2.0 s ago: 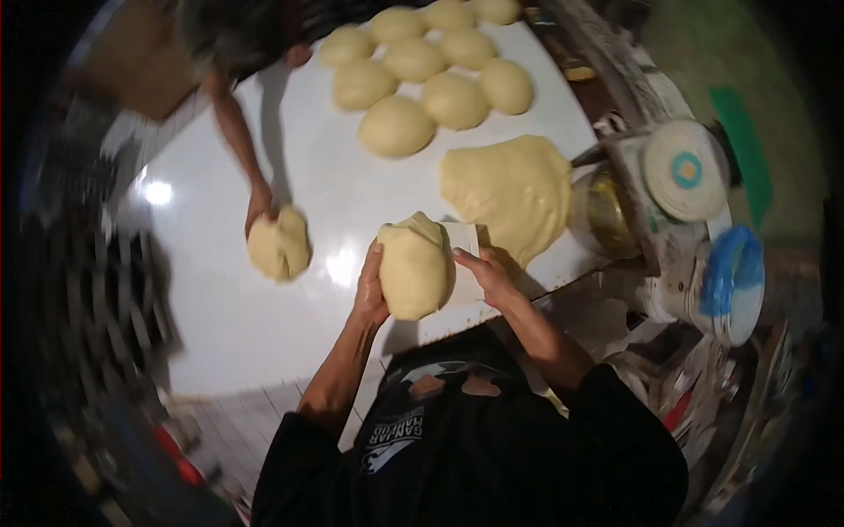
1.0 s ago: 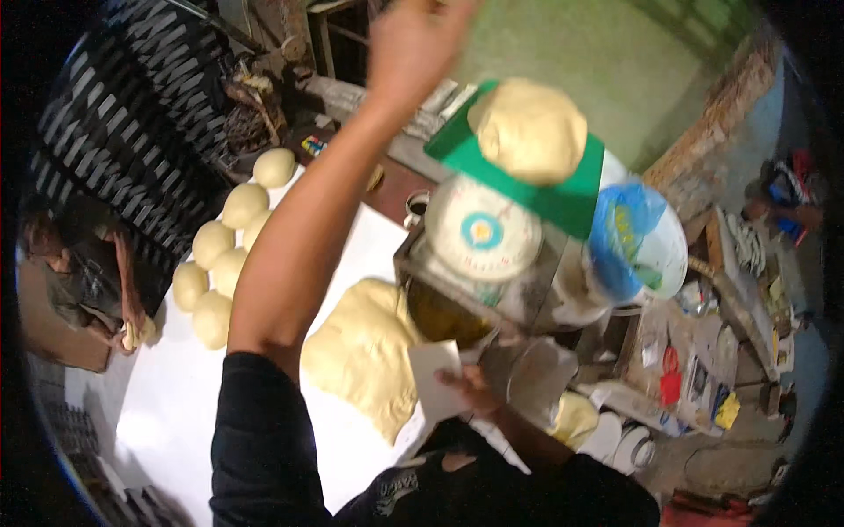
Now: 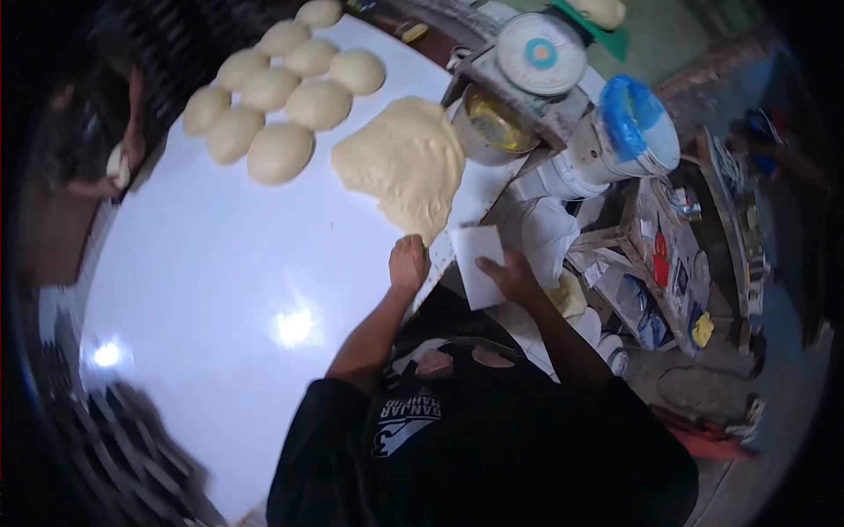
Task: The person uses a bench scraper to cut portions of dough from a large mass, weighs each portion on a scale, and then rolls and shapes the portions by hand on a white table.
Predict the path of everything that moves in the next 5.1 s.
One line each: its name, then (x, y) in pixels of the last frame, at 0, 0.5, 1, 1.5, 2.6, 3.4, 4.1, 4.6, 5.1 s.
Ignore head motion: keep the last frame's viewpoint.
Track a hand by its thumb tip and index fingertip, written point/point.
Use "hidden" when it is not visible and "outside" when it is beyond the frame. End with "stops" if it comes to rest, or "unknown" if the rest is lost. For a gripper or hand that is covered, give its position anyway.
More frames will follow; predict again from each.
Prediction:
white bench scraper: (479, 265) (391, 234) (461, 207) (449, 242) (649, 42) (452, 140) (385, 134) (394, 140) (372, 167)
large dough mass: (402, 162) (402, 162) (402, 162) (402, 162) (402, 162) (402, 162) (414, 171) (422, 159) (422, 159)
dough portion: (597, 11) (597, 11) (597, 11) (597, 11) (597, 11) (268, 198) (172, 124) stops
left hand: (426, 252)/(417, 245) (361, 261)/(356, 249) (608, 18)/outside (350, 298)/(331, 273) outside (236, 207)/(240, 190) (380, 161)/(365, 155) (339, 220)/(316, 215) (342, 212)/(346, 222)
right hand: (478, 263)/(479, 263) (378, 249)/(382, 226) (464, 204)/(456, 200) (444, 240)/(439, 230) (650, 33)/(648, 37) (458, 129)/(446, 133) (386, 143)/(392, 144) (390, 136)/(394, 137) (376, 164)/(384, 160)

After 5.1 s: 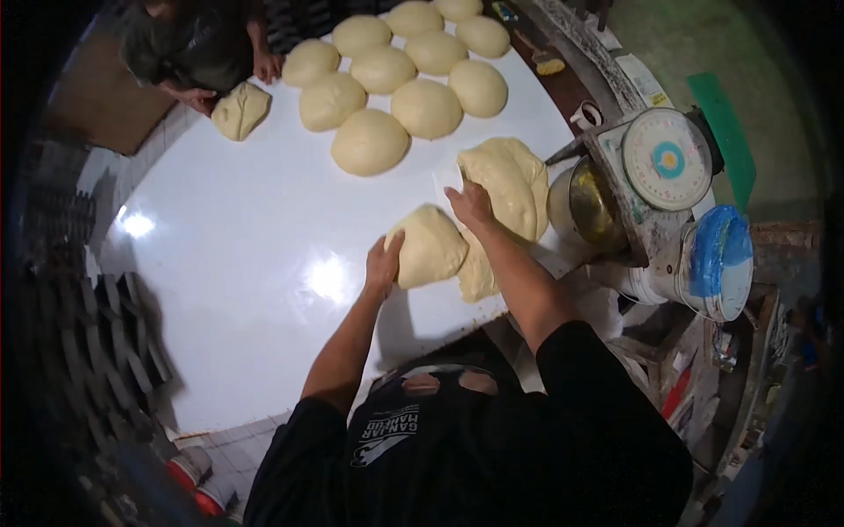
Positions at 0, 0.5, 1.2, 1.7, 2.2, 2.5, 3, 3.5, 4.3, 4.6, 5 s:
white bench scraper: (448, 192) (436, 213) (541, 262) (543, 288) (453, 316) (489, 292) (603, 263) (630, 289) (554, 304) (538, 315) (749, 240)
dough portion: (427, 246) (406, 246) (725, 100) (738, 123) stops
left hand: (402, 233)/(403, 239) (405, 256)/(374, 236) (729, 62)/(718, 61) (624, 39)/(603, 0) (369, 352)/(349, 328) (385, 304)/(374, 280) (509, 211)/(515, 195) (648, 255)/(661, 233) (475, 300)/(479, 264) (469, 292)/(478, 265) (535, 276)/(547, 248)
right hand: (454, 192)/(463, 190) (427, 223)/(440, 224) (547, 257)/(536, 252) (550, 281)/(538, 280) (454, 314)/(459, 298) (484, 297)/(492, 267) (607, 265)/(603, 247) (639, 288)/(631, 266) (564, 302)/(555, 280) (541, 319)/(536, 292) (757, 237)/(763, 223)

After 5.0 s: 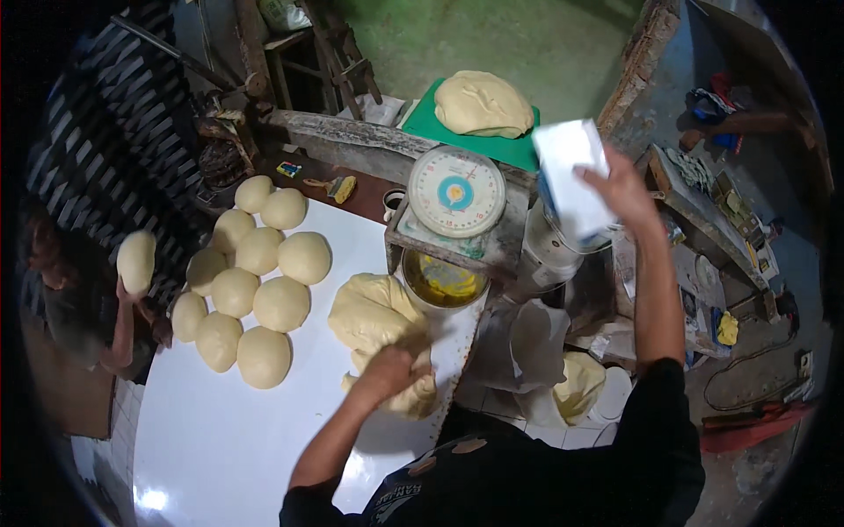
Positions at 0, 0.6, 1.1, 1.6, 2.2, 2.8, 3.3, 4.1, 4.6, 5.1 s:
white bench scraper: (575, 178) (579, 145) (593, 167) (574, 189) (577, 108) (423, 163) (447, 372) (436, 369) (342, 420) (323, 427)
large dough mass: (380, 336) (380, 336) (380, 336) (380, 336) (380, 336) (380, 336) (380, 336) (378, 383) (373, 412) (378, 406)
dough portion: (483, 104) (483, 104) (483, 104) (483, 104) (483, 104) (368, 190) (159, 394) stops
left hand: (434, 369)/(431, 341) (407, 359)/(403, 349) (435, 429)/(424, 425) (414, 387)/(408, 375) (434, 106)/(405, 106) (320, 190)/(363, 160) (276, 426)/(242, 414) (344, 448)/(345, 427) (365, 445)/(327, 421) (353, 501)/(340, 494)
right hand: (576, 170)/(577, 148) (578, 134)/(577, 123) (595, 156)/(593, 140) (577, 177)/(574, 156) (578, 99)/(577, 95) (424, 140)/(400, 142) (443, 368)/(436, 365) (434, 367)/(428, 364) (353, 426)/(357, 415) (315, 424)/(319, 420)

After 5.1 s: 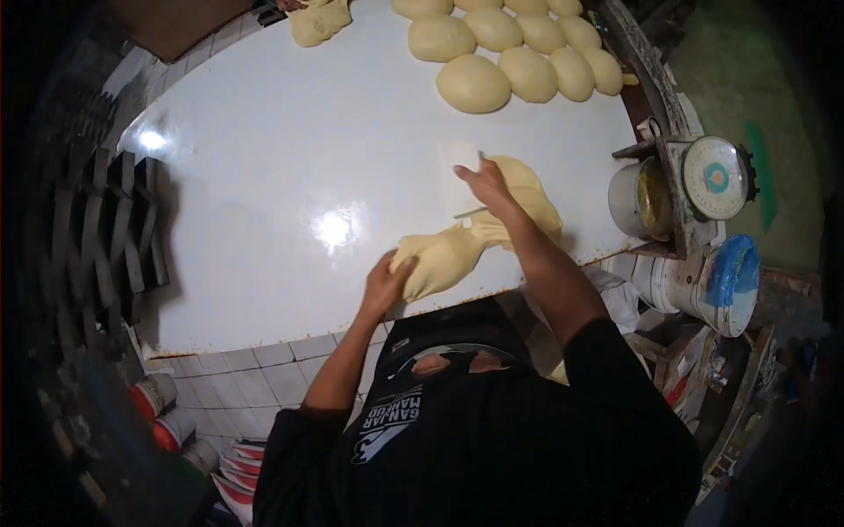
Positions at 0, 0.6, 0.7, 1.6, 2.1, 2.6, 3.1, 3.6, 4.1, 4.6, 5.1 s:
white bench scraper: (460, 178) (484, 226) (475, 247) (613, 252) (606, 260) (559, 284) (591, 285) (576, 266) (509, 236) (461, 255) (568, 262)
dough portion: (438, 261) (422, 261) (422, 261) (779, 172) (773, 182) stops
left hand: (406, 259)/(394, 242) (401, 272)/(382, 246) (406, 279)/(385, 252) (792, 147)/(789, 161) (755, 108)/(740, 84) (640, 154)/(641, 136) (731, 173)/(725, 171) (461, 255)/(473, 234) (483, 243)/(477, 240) (455, 193)/(456, 185) (770, 180)/(779, 170)
right hand: (461, 169)/(462, 171) (478, 221)/(479, 218) (468, 235)/(475, 226) (601, 268)/(597, 249) (615, 254)/(604, 250) (566, 278)/(557, 272) (589, 287)/(589, 283) (582, 261)/(573, 256) (511, 245)/(520, 234) (461, 260)/(481, 236) (575, 259)/(567, 252)

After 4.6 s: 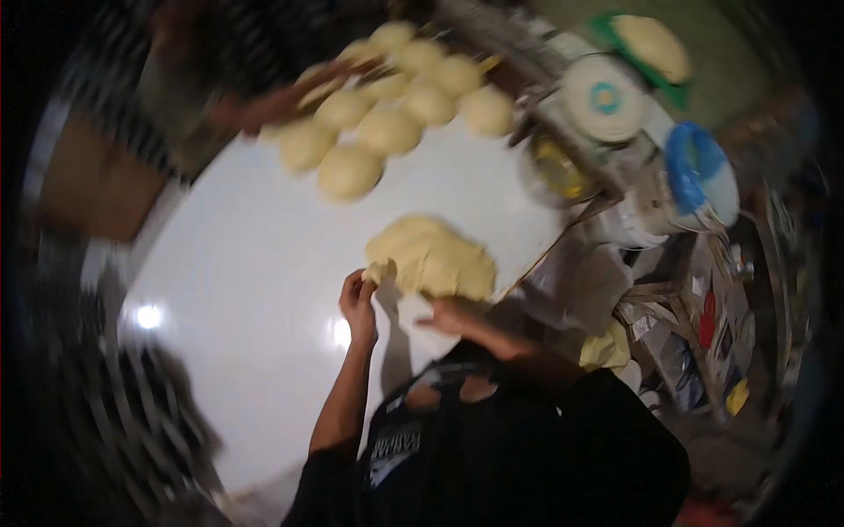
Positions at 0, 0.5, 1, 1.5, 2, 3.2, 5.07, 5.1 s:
white bench scraper: (417, 320) (513, 275) (497, 294) (454, 304) (471, 290) (521, 264) (625, 19) (607, 11)
dough portion: (651, 46) (651, 46) (651, 46) (651, 46) (651, 46) (651, 46) (583, 20) (561, 20)
left hand: (370, 279)/(369, 270) (659, 52)/(662, 35) (385, 333)/(365, 308) (391, 339)/(369, 312) (403, 313)/(404, 311) (615, 101)/(624, 74) outside/(583, 18) (539, 0)/(568, 15)
right hand: (416, 325)/(427, 293) (516, 269)/(509, 265) (491, 289)/(491, 281) (453, 312)/(453, 291) (465, 290)/(470, 279) (522, 263)/(523, 250) (642, 6)/(624, 4) outside

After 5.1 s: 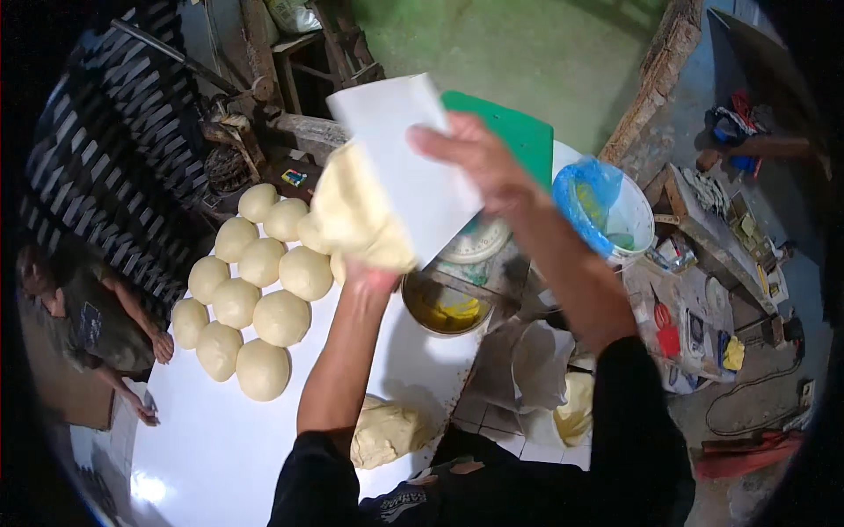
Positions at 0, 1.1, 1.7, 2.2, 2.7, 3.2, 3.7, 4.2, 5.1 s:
white bench scraper: (406, 165) (413, 410) (411, 409) (410, 410) (448, 372) (399, 415) (347, 389) (370, 413) (411, 400)
dough portion: (359, 211) (208, 341) stops
dough portion: hidden hidden hidden hidden hidden hidden (370, 458) (364, 469) (320, 430)
left hand: (340, 180)/(388, 162) (374, 408)/(359, 389) (374, 403)/(360, 386) (375, 401)/(361, 384) (321, 376)/(309, 358) (333, 463)/(319, 446) (352, 450)/(345, 442) (356, 469)/(342, 461) (276, 423)/(308, 400)
right hand: (411, 136)/(395, 139) (412, 407)/(409, 407) (408, 403)/(404, 403) (408, 407)/(405, 407) (446, 365)/(434, 367) (391, 410)/(396, 400) (355, 401)/(364, 394) (370, 426)/(380, 417) (399, 411)/(398, 409)

